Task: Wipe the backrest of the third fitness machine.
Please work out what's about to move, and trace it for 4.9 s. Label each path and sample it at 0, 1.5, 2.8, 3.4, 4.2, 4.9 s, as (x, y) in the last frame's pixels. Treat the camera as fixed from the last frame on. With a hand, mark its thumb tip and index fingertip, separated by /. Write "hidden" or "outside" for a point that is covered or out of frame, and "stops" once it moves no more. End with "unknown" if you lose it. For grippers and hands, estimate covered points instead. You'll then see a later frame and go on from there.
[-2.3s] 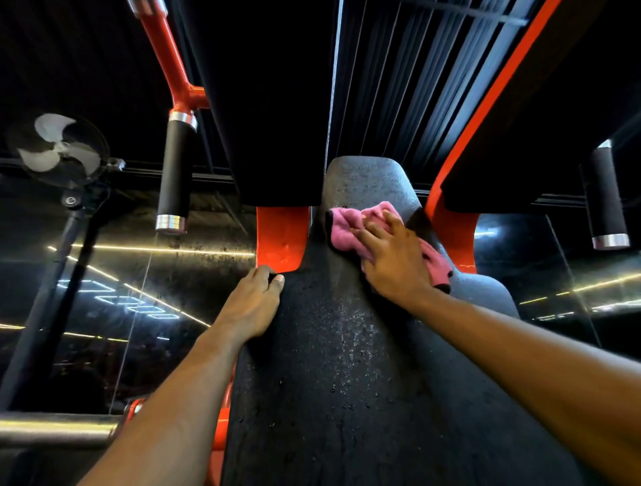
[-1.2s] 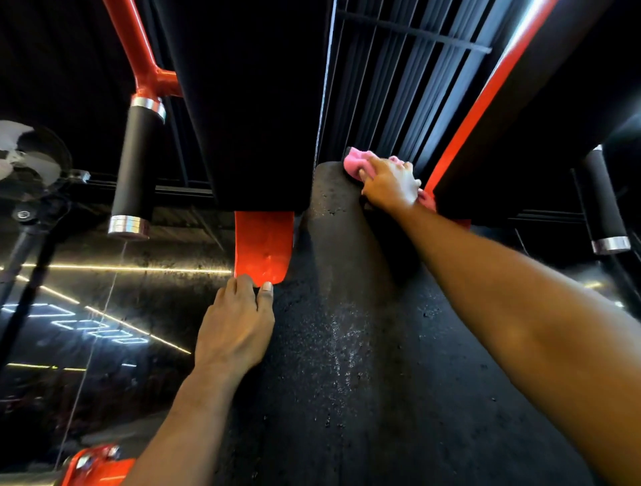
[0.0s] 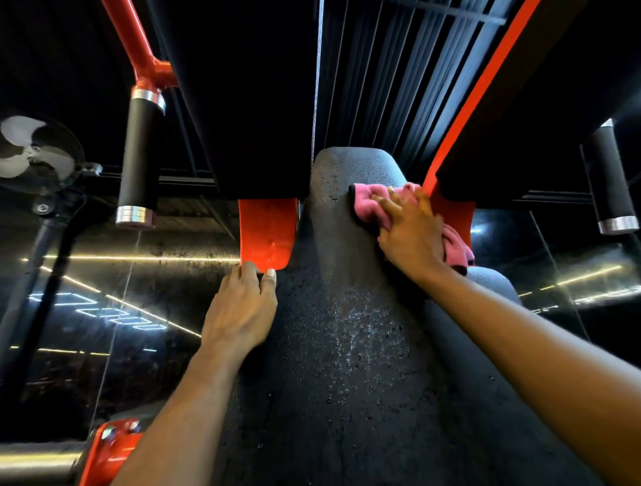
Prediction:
pink microfiber cloth with black trim: (403, 213) (400, 220) (360, 176) (371, 146) (373, 148) (360, 150)
right hand: (384, 225)/(379, 201) (376, 242)/(364, 209) (332, 187)/(319, 175) (356, 156)/(350, 157) (356, 156)/(346, 148) (349, 157)/(347, 148)

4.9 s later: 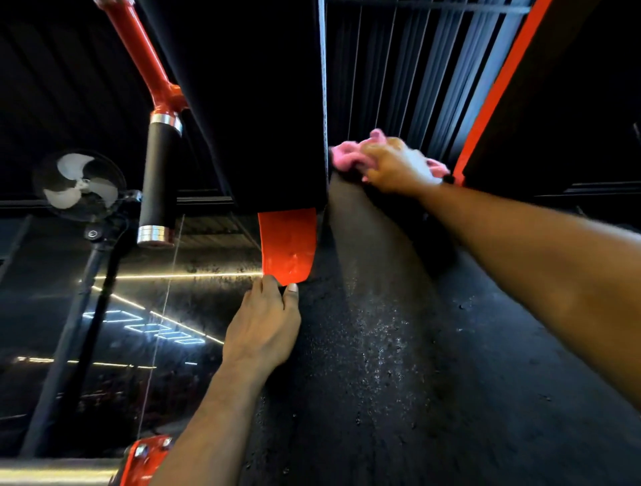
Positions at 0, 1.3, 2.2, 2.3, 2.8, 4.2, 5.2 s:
pink microfiber cloth with black trim: (379, 154) (401, 182) (431, 202) (439, 222) (393, 196) (445, 222) (385, 231)
right hand: (367, 162)/(364, 154) (378, 195)/(375, 185) (409, 214)/(403, 192) (410, 231)/(408, 204) (366, 217)/(356, 197) (412, 230)/(397, 201) (393, 257)/(362, 231)

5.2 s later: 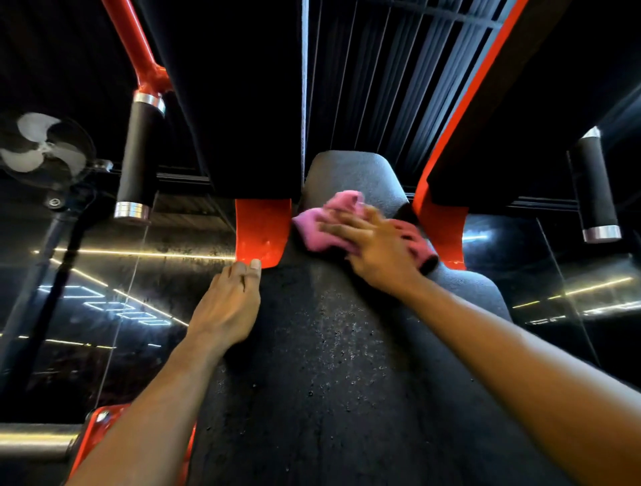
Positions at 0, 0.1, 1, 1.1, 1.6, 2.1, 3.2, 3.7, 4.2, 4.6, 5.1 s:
pink microfiber cloth with black trim: (355, 226) (405, 232) (434, 250) (432, 253) (301, 258) (284, 279) (366, 275) (496, 293) (479, 301) (470, 294) (321, 284)
left hand: (254, 262)/(254, 273) (255, 262)/(255, 275) (256, 262)/(254, 276) (257, 262)/(254, 275) (229, 302)/(225, 295) (207, 337)/(226, 353) (269, 323)/(254, 306) (305, 343)/(285, 318) (304, 344)/(286, 318) (273, 354)/(263, 323) (229, 378)/(231, 350)
right hand: (359, 250)/(333, 224) (391, 252)/(370, 219) (407, 262)/(398, 230) (399, 257)/(396, 231) (290, 277)/(265, 258) (255, 298)/(231, 276) (359, 290)/(328, 268) (471, 303)/(455, 262) (469, 323)/(448, 279) (435, 308)/(422, 272) (300, 298)/(272, 272)

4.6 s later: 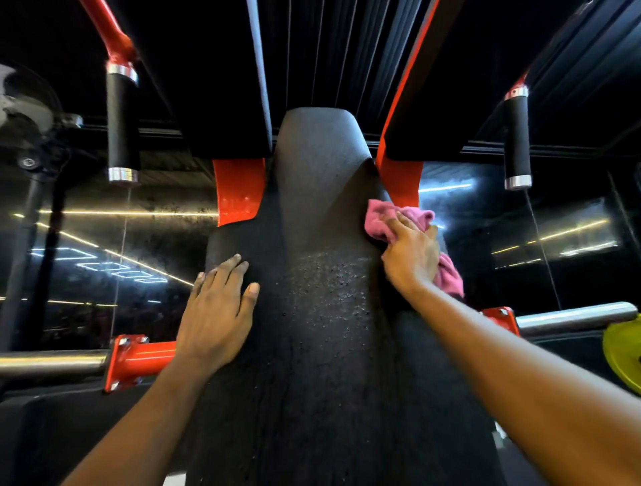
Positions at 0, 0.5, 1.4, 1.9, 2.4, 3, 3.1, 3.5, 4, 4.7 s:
pink microfiber cloth with black trim: (413, 236) (290, 233) (377, 252) (419, 251) (393, 295) (287, 346) (274, 351) (294, 383) (302, 227) (264, 247)
left hand: (250, 286)/(243, 265) (217, 305)/(218, 287) (221, 323)/(217, 305) (221, 325)/(218, 306) (241, 280)/(253, 251) (287, 288)/(259, 280) (295, 297)/(268, 280) (252, 352)/(238, 351) (267, 198)/(259, 172) (273, 224)/(248, 210)
right hand: (385, 249)/(376, 220) (273, 245)/(248, 224) (365, 271)/(347, 236) (401, 273)/(383, 235) (380, 267)/(371, 258) (358, 272)/(329, 289) (334, 286)/(320, 293) (329, 327)/(330, 307) (328, 214)/(337, 215) (355, 219)/(351, 200)

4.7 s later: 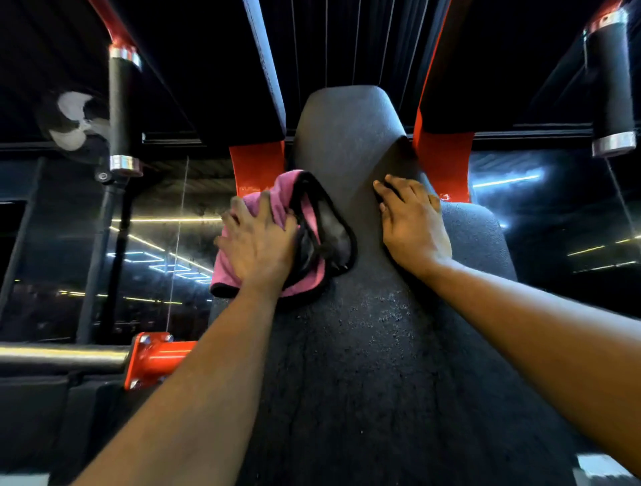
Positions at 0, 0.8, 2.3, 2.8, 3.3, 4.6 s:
pink microfiber cloth with black trim: (280, 240) (249, 298) (237, 353) (247, 307) (290, 278) (300, 278)
left hand: (289, 215)/(263, 200) (276, 263)/(239, 240) (276, 325)/(252, 286) (293, 278)/(282, 240) (340, 260)/(320, 223) (348, 249)/(328, 216)

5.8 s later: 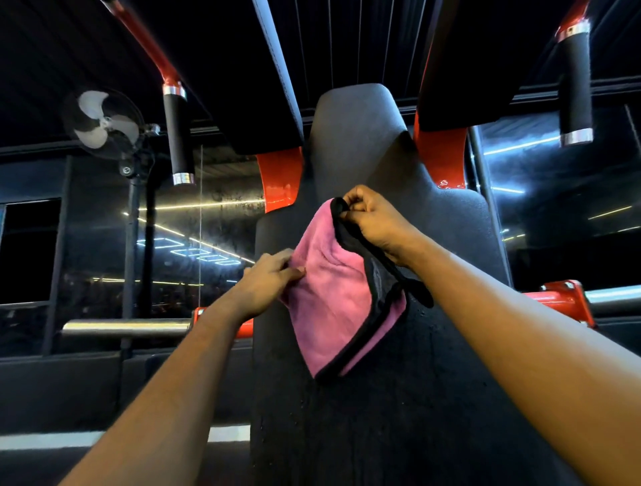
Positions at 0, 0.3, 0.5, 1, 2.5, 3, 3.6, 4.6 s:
pink microfiber cloth with black trim: (340, 289) (315, 279) (310, 275) (300, 322) (466, 237) (394, 229) (473, 233) (410, 230)
left hand: (306, 265)/(304, 267) (301, 239)/(275, 237) (314, 230)/(281, 221) (291, 258)/(270, 272) (290, 274)/(276, 244) (286, 274)/(277, 246) (319, 275)/(313, 246) (296, 282)/(297, 253)
right hand: (342, 221)/(342, 214) (377, 230)/(371, 229) (379, 207)/(362, 236) (317, 276)/(348, 272) (456, 265)/(441, 219) (372, 258)/(355, 217) (453, 247)/(452, 212) (405, 259)/(383, 226)

